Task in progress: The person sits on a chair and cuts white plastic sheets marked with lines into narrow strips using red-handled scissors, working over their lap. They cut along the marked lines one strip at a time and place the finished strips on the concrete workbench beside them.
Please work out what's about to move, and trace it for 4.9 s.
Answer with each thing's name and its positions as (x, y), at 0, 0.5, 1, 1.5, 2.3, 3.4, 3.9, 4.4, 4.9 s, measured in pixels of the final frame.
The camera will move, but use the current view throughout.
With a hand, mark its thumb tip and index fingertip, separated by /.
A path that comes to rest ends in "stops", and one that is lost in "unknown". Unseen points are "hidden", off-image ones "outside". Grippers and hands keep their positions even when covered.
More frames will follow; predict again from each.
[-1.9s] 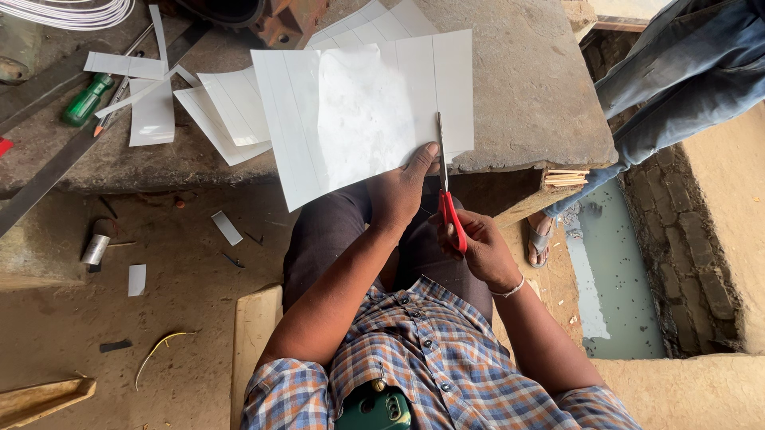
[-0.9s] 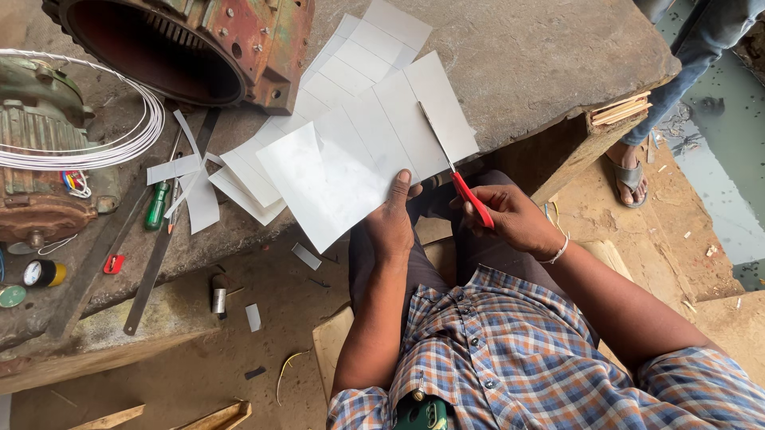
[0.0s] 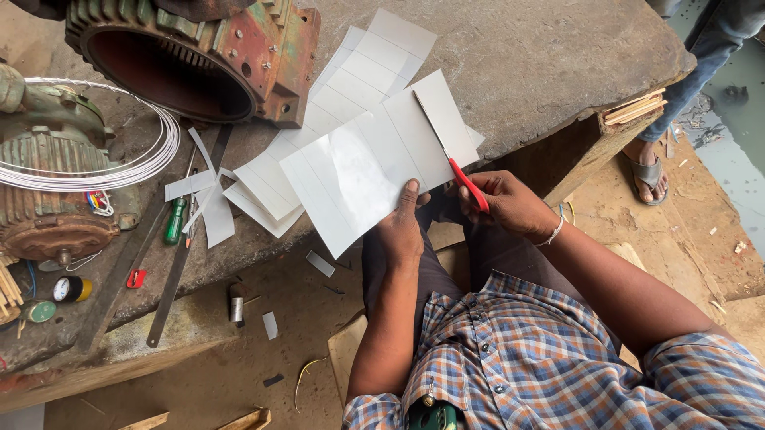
red-handled scissors: (452, 160) (433, 152) (456, 202) (456, 191) (457, 192) (456, 179) (450, 166) (437, 146) (457, 204)
white lined plastic sheet: (380, 159) (352, 164) (357, 134) (368, 135) (369, 134) (385, 145) (384, 149) (373, 148) (350, 130)
left hand: (412, 182)/(402, 172) (399, 176)/(389, 168) (410, 152)/(402, 143) (424, 158)/(425, 155) (424, 160)/(425, 157) (409, 178)/(392, 165) (407, 178)/(389, 165) (405, 172)/(388, 161) (396, 154)/(389, 147)
right hand: (461, 191)/(456, 200) (446, 181)/(443, 190) (470, 239)/(454, 230) (468, 226)/(451, 222) (469, 228)/(467, 234) (465, 210)/(455, 216) (457, 196)/(448, 202) (447, 174)/(448, 188) (468, 235)/(455, 230)

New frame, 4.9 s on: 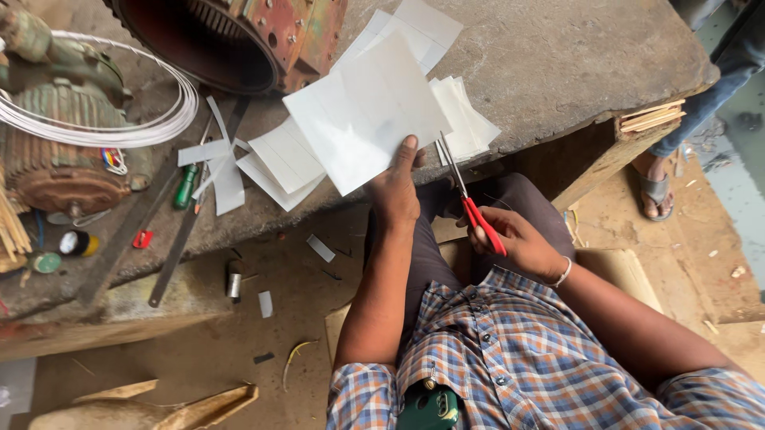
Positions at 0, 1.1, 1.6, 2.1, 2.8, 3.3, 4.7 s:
red-handled scissors: (465, 197) (474, 181) (477, 180) (486, 168) (485, 164) (475, 150) (478, 201)
white lined plastic sheet: (367, 112) (407, 108) (411, 107) (434, 121) (435, 122) (432, 126) (390, 102)
left hand: (410, 141)/(403, 134) (449, 145)/(449, 140) (452, 143)/(455, 140) (439, 160)/(436, 156) (441, 162)/(439, 158) (437, 162)/(433, 157) (419, 136)/(412, 126)
right hand: (474, 228)/(461, 223) (481, 217)/(467, 214) (484, 217)/(474, 215) (492, 205)/(475, 204) (490, 195)/(477, 200) (481, 181)/(469, 187) (487, 235)/(471, 231)

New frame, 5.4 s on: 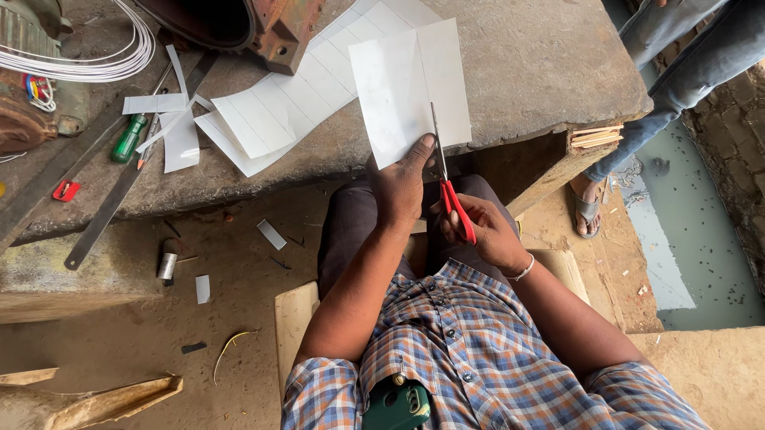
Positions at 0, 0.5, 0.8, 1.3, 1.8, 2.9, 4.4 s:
red-handled scissors: (446, 179) (446, 179) (444, 179) (451, 174) (451, 172) (449, 159) (447, 178)
white lined plastic sheet: (410, 91) (410, 90) (409, 90) (422, 109) (421, 114) (400, 117) (366, 87)
left hand: (428, 138)/(421, 133) (427, 136)/(422, 132) (426, 136)/(417, 126) (413, 151)/(396, 107) (416, 154)/(400, 114) (402, 152)/(389, 115) (379, 136)/(360, 99)
right hand: (449, 214)/(434, 210) (448, 215)/(434, 214) (447, 215)/(435, 215) (455, 208)/(440, 210) (456, 204)/(442, 209) (468, 187)/(442, 199) (458, 211)/(439, 205)

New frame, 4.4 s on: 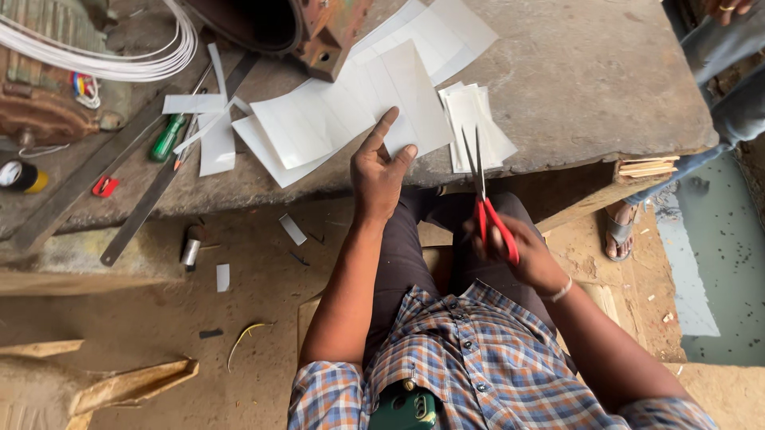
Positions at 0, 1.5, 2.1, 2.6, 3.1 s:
red-handled scissors: (482, 197) (479, 214) (484, 204) (485, 189) (463, 171)
white lined plastic sheet: (406, 99) (462, 119) (475, 139) (479, 146) (458, 132)
left hand: (415, 150)/(399, 110) (459, 165)/(445, 121) (465, 174)/(455, 126) (469, 177)/(459, 132) (450, 160)/(439, 119)
right hand: (491, 234)/(470, 223) (482, 252)/(471, 253) (487, 244)/(471, 241) (489, 223)/(472, 225) (465, 204)/(464, 217)

